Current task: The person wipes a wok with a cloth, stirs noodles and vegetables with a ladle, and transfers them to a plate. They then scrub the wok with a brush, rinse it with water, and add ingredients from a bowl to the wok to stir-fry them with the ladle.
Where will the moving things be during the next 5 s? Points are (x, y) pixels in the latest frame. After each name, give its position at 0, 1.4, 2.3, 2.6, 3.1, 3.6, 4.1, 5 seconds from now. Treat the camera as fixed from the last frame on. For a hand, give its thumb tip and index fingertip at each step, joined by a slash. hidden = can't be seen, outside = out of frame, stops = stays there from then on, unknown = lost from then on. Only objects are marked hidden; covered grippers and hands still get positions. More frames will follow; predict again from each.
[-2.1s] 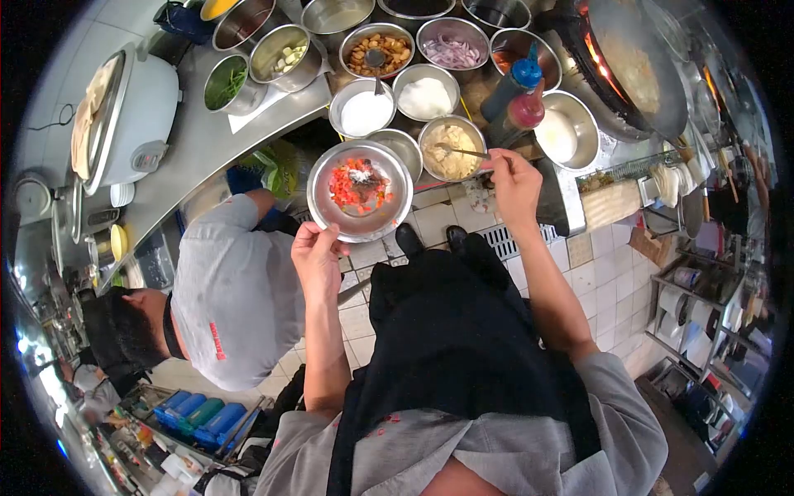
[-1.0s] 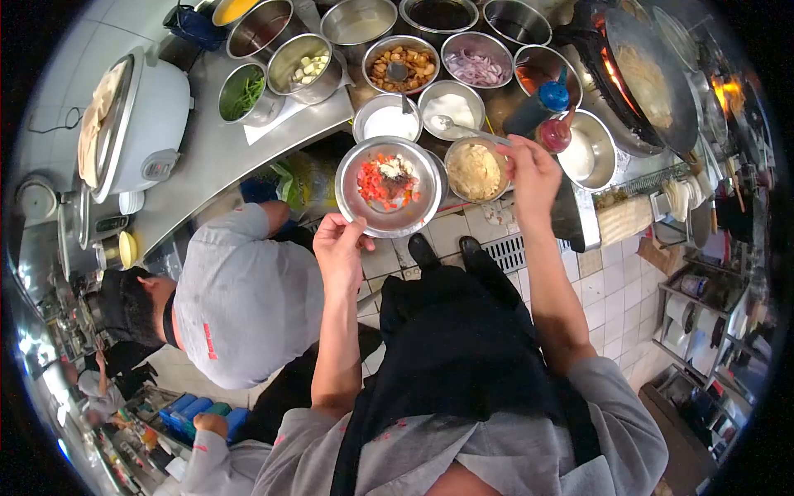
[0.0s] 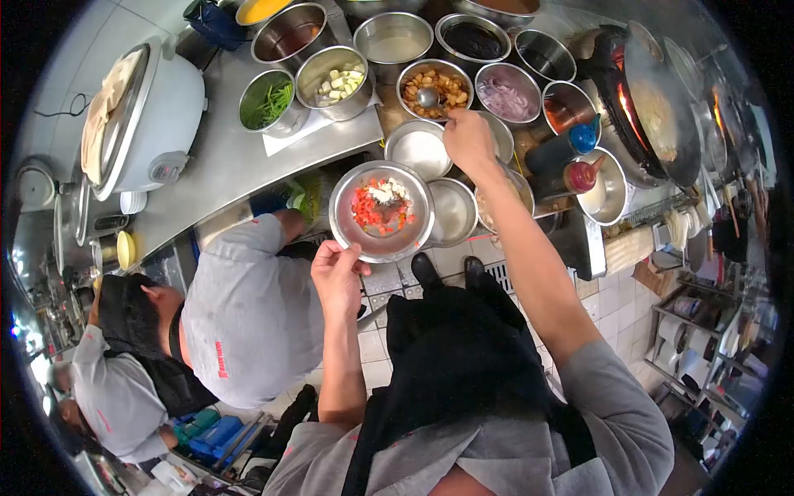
steel bowl of chopped red peppers and seasonings: (381, 211) (396, 138) (629, 406) (618, 466) outside outside hidden hidden
flat white towel: hidden hidden (636, 240) (636, 240) (636, 240) (636, 240) (654, 256) hidden
left hand: (355, 243)/(347, 248) (366, 172)/(359, 179) (595, 366)/(595, 362) (605, 421)/(607, 414) (610, 411)/(611, 404) (638, 312)/(638, 298) (662, 271)/(659, 269) (687, 238)/(684, 218)
right hand: (453, 123)/(452, 125) (475, 126)/(472, 116) (600, 402)/(596, 403) (594, 465)/(592, 466) outside (547, 480)/(543, 478) (663, 318)/(673, 307) (709, 239)/(709, 231)

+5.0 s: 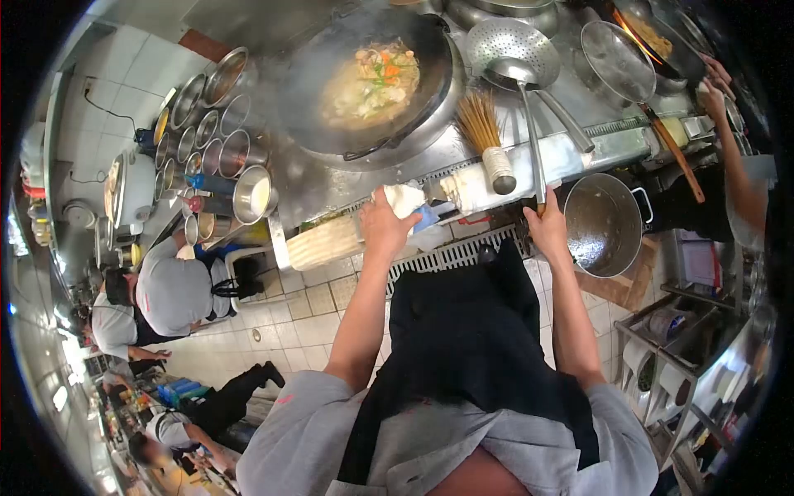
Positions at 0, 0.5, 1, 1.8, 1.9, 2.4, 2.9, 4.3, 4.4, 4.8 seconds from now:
folded white cloth: (403, 201) (399, 197) (363, 263) (353, 179) (350, 173) (355, 161) (367, 168) (363, 171) (366, 161) (364, 154)
long steel ladle with wooden grip: (528, 126) (493, 86) (374, 91) (406, 140) (407, 136) (430, 148) (402, 155) (399, 129) (403, 121) (405, 108)
left hand: (413, 217)/(381, 189) (405, 211)/(379, 188) (346, 264)/(371, 247) (327, 162)/(353, 162) (321, 162)/(352, 157) (340, 137)/(363, 143) (361, 156)/(365, 156) (361, 157)/(360, 157) (361, 147)/(360, 148) (351, 136)/(364, 140)
right hand: (529, 210)/(544, 196) (519, 210)/(516, 192) (391, 145)/(402, 122) (437, 240)/(448, 199) (445, 247)/(457, 203) (463, 269)/(478, 223) (472, 264)/(472, 215) (464, 236)/(467, 187) (456, 242)/(462, 189) (448, 209)/(456, 170)

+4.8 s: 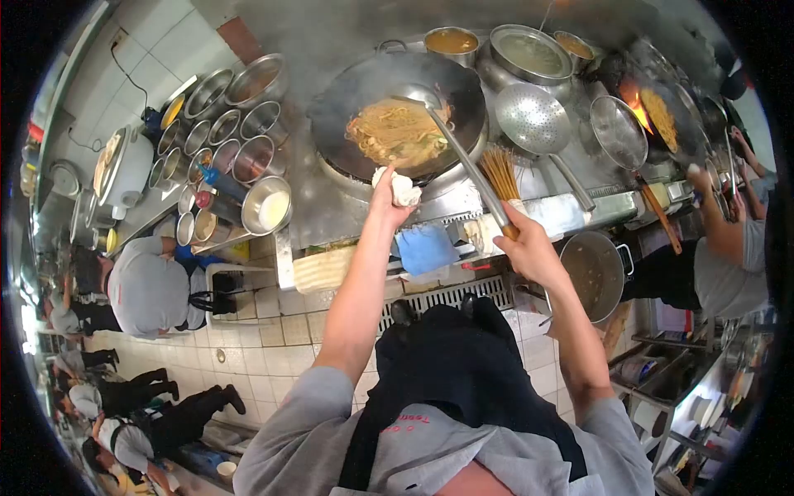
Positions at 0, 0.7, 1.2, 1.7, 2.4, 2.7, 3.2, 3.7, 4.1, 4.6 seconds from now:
folded white cloth: (398, 187) (405, 232) (390, 193) (317, 315) (325, 305) (370, 288) (381, 259) (395, 191) (406, 214) (404, 236)
long steel ladle with wooden grip: (459, 151) (443, 145) (400, 130) (232, 93) (376, 95) (435, 112) (447, 166) (451, 147) (458, 177) (458, 168)
large black wok: (397, 117) (403, 134) (400, 118) (401, 121) (401, 121) (401, 121) (401, 121) (396, 117) (403, 139) (411, 139)
left hand: (393, 167)/(402, 173) (409, 223)/(412, 220) (391, 178)/(397, 182) (313, 308)/(324, 299) (314, 296)/(333, 287) (359, 275)/(386, 273) (371, 244)/(393, 240) (376, 172)/(400, 179) (409, 197)/(411, 199) (410, 225)/(410, 224)
right hand: (500, 244)/(505, 213) (512, 227)/(509, 192) (451, 229)/(453, 194) (252, 97)/(255, 96) (414, 143)/(404, 140) (481, 192)/(476, 179) (511, 246)/(503, 212) (498, 222)/(494, 190) (534, 279)/(523, 242) (521, 243)/(515, 212)

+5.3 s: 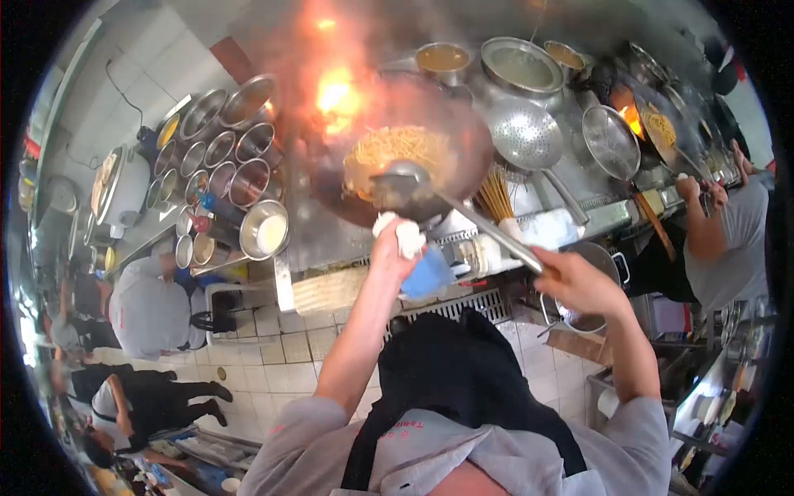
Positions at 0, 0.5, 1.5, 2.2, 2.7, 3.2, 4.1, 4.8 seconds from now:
folded white cloth: (401, 234) (400, 237) (429, 267) (399, 306) (379, 300) (377, 259) (385, 219) (397, 253)
long steel ladle with wooden grip: (464, 215) (445, 183) (448, 168) (425, 172) (455, 192) (457, 154) (466, 193) (461, 205)
left hand: (402, 221)/(405, 222) (403, 225)/(402, 225) (440, 267)/(422, 252) (396, 296)/(411, 292) (372, 287)/(390, 283) (369, 245)/(383, 241) (366, 200)/(389, 206) (398, 229)/(402, 233)
right hand: (541, 287)/(531, 251) (510, 249)/(504, 217) (487, 246)/(485, 223) (504, 211)/(488, 186) (515, 271)/(513, 243) (476, 231)/(478, 205) (511, 299)/(518, 264) (493, 313)/(506, 320)

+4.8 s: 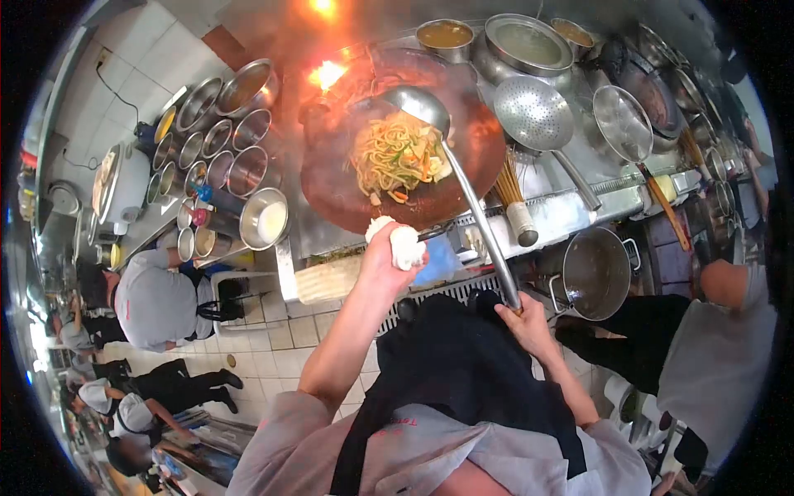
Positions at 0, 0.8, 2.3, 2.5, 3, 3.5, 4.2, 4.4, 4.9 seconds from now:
folded white cloth: (398, 243) (404, 259) (389, 207) (392, 224) (388, 220) (401, 230) (386, 230) (401, 259) (381, 265)
long steel ladle with wooden grip: (466, 190) (491, 166) (454, 187) (442, 190) (434, 170) (439, 156) (439, 167) (433, 147) (480, 154)
large black wok: (402, 151) (409, 156) (384, 129) (386, 139) (384, 142) (396, 142) (392, 154) (397, 154) (386, 145)
left hand: (399, 217)/(403, 221) (404, 242)/(407, 242) (392, 195)/(393, 198) (395, 210)/(398, 211) (391, 204)/(393, 206) (406, 220)/(409, 219) (391, 214)/(393, 216) (408, 248)/(408, 245) (391, 261)/(387, 249)
right hand: (500, 305)/(513, 312) (508, 298)/(522, 306) (511, 284)/(511, 247) (526, 280)/(519, 236) (505, 237)/(500, 199) (508, 224)/(503, 194) (520, 223)/(515, 199) (519, 216)/(511, 186) (510, 242)/(510, 217)

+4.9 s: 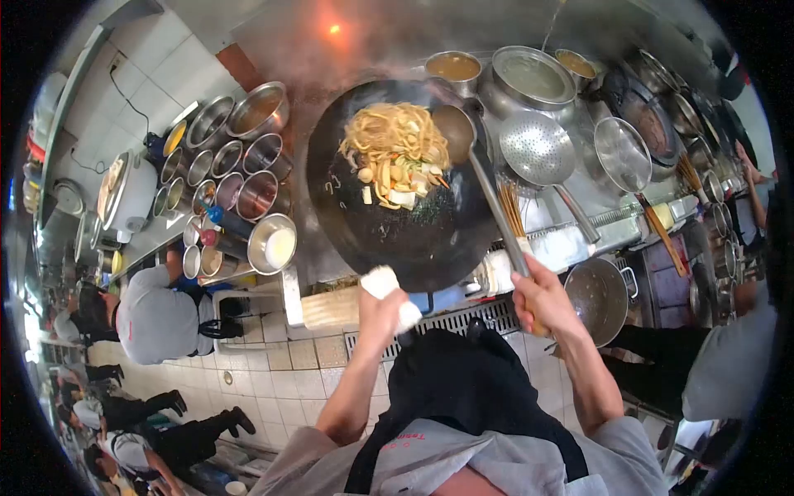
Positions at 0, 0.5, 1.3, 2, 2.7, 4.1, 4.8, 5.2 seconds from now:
folded white cloth: (391, 298) (362, 317) (327, 357) outside outside outside stops
long steel ladle with wooden grip: (488, 195) (477, 249) (433, 428) outside outside outside outside outside
large black wok: (402, 186) (409, 219) (428, 322) outside hidden hidden hidden hidden
left hand: (400, 294)/(397, 282) (372, 308)/(374, 305) (332, 361)/(330, 366) outside outside outside stops
right hand: (514, 278)/(514, 253) (530, 299)/(503, 297) (405, 462)/(416, 436) outside outside outside outside outside

